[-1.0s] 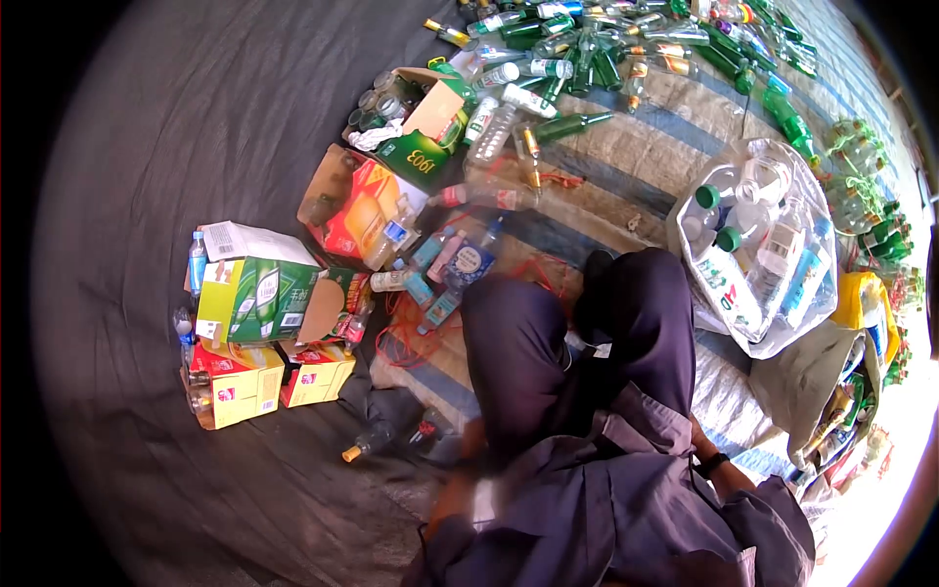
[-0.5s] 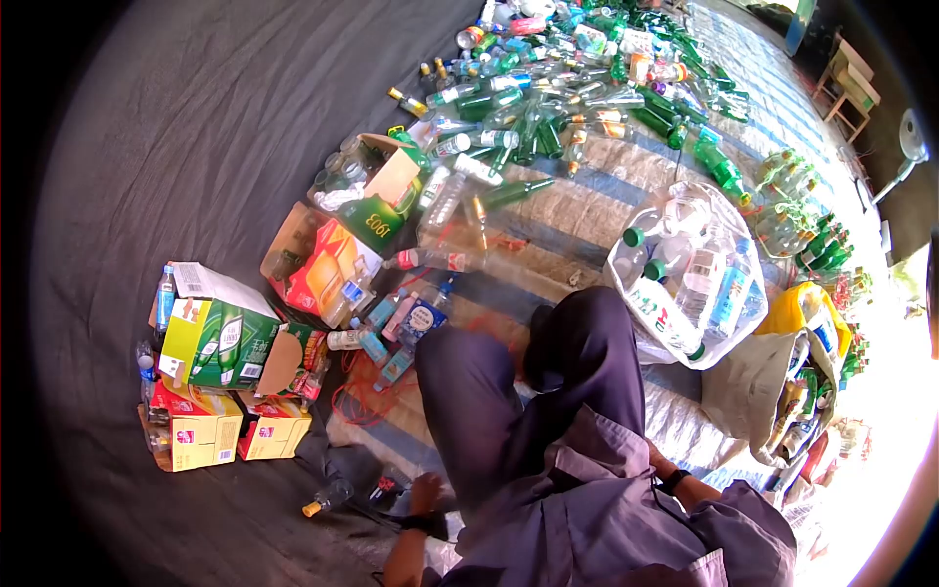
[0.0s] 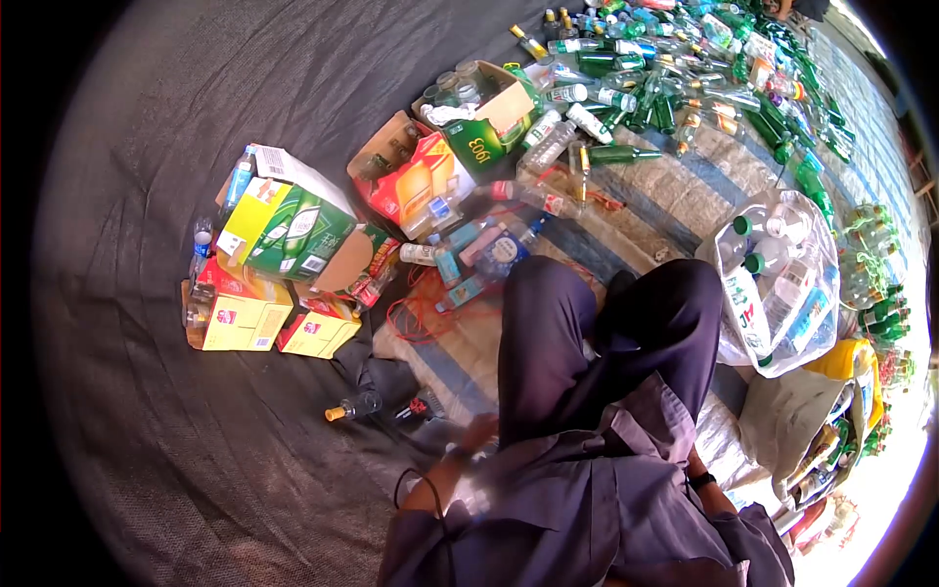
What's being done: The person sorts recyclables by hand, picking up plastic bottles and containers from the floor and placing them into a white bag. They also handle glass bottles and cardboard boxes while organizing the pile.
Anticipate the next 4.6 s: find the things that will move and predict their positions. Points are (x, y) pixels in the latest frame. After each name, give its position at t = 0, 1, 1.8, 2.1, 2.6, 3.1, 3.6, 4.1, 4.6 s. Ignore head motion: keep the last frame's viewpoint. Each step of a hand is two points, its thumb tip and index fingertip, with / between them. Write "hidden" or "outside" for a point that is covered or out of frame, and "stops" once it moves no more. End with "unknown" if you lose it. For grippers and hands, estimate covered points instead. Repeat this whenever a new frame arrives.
white bag of plastic bottles: (772, 282) (772, 282) (772, 282) (772, 282) (772, 282) (772, 282) (772, 282) (775, 283) (793, 301)
left hand: (501, 429)/(499, 420) (500, 440)/(497, 439) (496, 424)/(494, 422) (509, 388)/(509, 386) (514, 355)/(517, 354) (475, 297)/(482, 291) (660, 261)/(659, 250) (741, 241)/(729, 212) (751, 280)/(745, 271)

